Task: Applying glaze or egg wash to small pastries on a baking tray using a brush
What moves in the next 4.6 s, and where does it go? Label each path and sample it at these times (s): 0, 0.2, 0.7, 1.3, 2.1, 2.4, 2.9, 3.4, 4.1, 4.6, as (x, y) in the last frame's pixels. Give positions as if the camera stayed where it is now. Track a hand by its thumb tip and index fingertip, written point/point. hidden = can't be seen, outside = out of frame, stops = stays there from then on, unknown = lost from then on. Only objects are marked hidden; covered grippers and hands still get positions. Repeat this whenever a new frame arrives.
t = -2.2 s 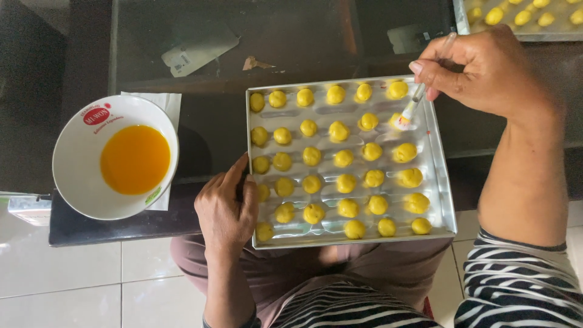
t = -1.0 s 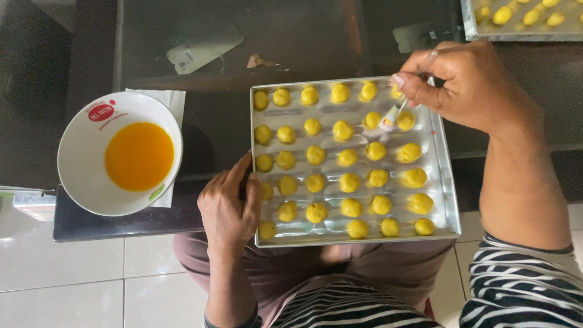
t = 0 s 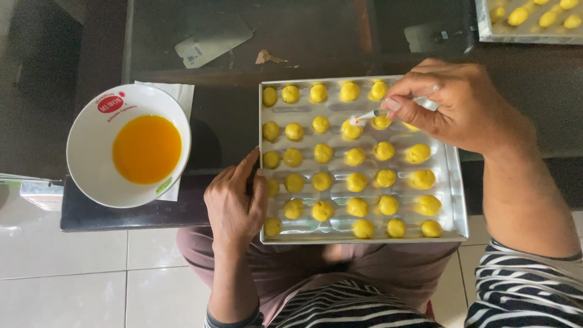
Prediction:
small pastry brush with clear handle: (394, 107) (394, 114) (396, 104) (365, 109) (364, 114) (330, 133) (342, 121) (305, 129) (308, 148) (313, 138)
right hand: (388, 105)/(389, 107) (388, 111)/(385, 117) (390, 97)/(390, 100) (364, 114)/(356, 109) (363, 115)/(357, 115) (332, 136)/(323, 136) (341, 122)/(334, 121) (309, 131)/(301, 131) (309, 151)/(300, 151) (315, 141)/(305, 141)

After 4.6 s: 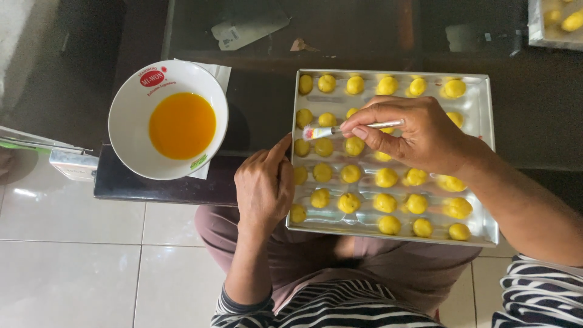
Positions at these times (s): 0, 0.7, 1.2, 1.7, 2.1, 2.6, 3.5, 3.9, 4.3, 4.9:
small pastry brush with clear handle: (353, 128) (375, 145) (369, 148) (404, 116) (400, 127) (395, 139) (417, 133) (436, 125) (449, 121) (453, 123)
right hand: (354, 130)/(343, 130) (375, 150)/(367, 149) (365, 156)/(356, 147) (398, 105)/(399, 112) (395, 121)/(398, 121) (388, 136)/(390, 132) (409, 130)/(407, 126) (427, 114)/(428, 114) (439, 113)/(438, 108) (444, 112)/(446, 112)

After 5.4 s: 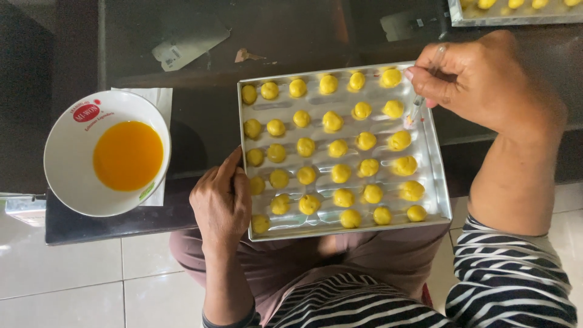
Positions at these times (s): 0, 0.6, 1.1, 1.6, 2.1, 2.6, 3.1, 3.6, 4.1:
small pastry brush with clear handle: (425, 86) (405, 99) (402, 137) (421, 125) (432, 134) (382, 140) (385, 138) (363, 155) (375, 143)
right hand: (413, 72)/(418, 81) (382, 93)/(397, 94) (385, 142)/(393, 146) (407, 125)/(404, 118) (409, 132)/(420, 139) (365, 144)/(359, 136) (368, 141)/(369, 140) (355, 168)/(352, 162) (363, 154)/(361, 145)

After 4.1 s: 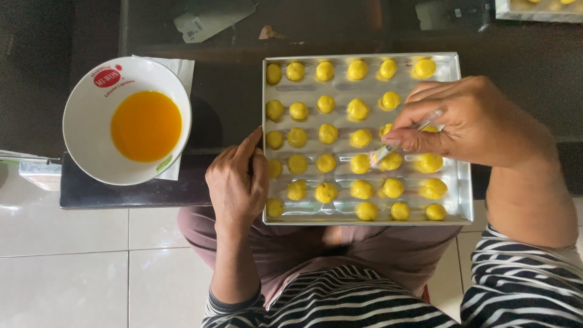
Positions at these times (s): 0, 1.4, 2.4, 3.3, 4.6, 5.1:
small pastry brush with clear handle: (406, 136) (365, 148) (335, 157) (325, 160) (318, 196) (373, 162)
right hand: (392, 145)/(390, 137) (361, 152)/(355, 145) (342, 167)/(323, 158) (328, 173)/(311, 162) (332, 209)/(307, 200) (374, 166)/(360, 165)

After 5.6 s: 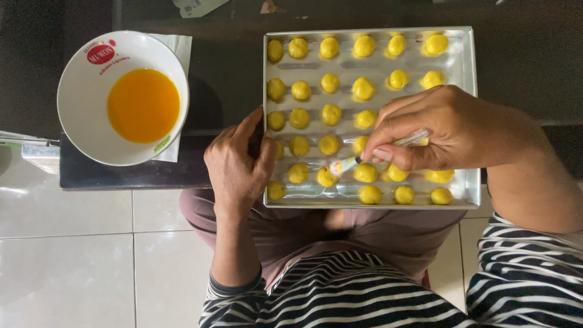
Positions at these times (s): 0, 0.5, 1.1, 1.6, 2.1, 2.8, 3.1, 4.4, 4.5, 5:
small pastry brush with clear handle: (378, 151) (406, 159) (415, 171) (434, 167) (469, 200) (519, 209) (513, 195) (515, 112) (509, 113) (503, 75)
right hand: (384, 160)/(363, 155) (411, 168)/(389, 168) (421, 183)/(397, 173) (430, 171)/(411, 164) (473, 210)/(455, 205) (526, 204)/(507, 206) (526, 186)/(500, 191) (527, 94)/(506, 108) (518, 99)/(500, 112) (515, 60)/(499, 74)

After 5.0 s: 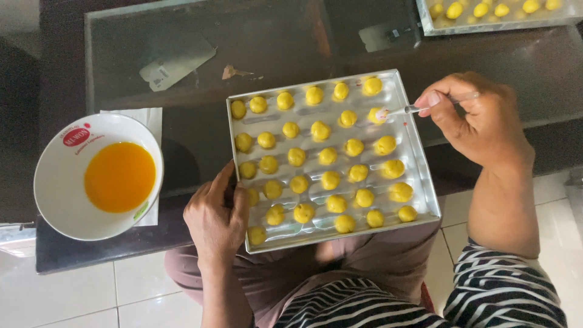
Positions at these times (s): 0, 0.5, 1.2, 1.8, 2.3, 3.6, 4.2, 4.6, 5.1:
small pastry brush with clear handle: (425, 106) (414, 82) (374, 75) (341, 83) (356, 74) (315, 87) (287, 92) (302, 84) (276, 90)
right hand: (429, 94)/(423, 105) (415, 74)/(413, 77) (376, 68)/(374, 73) (346, 81)/(343, 82) (360, 65)/(359, 71) (325, 80)/(318, 84) (296, 88)/(287, 89) (307, 76)/(300, 80) (284, 82)/(276, 87)

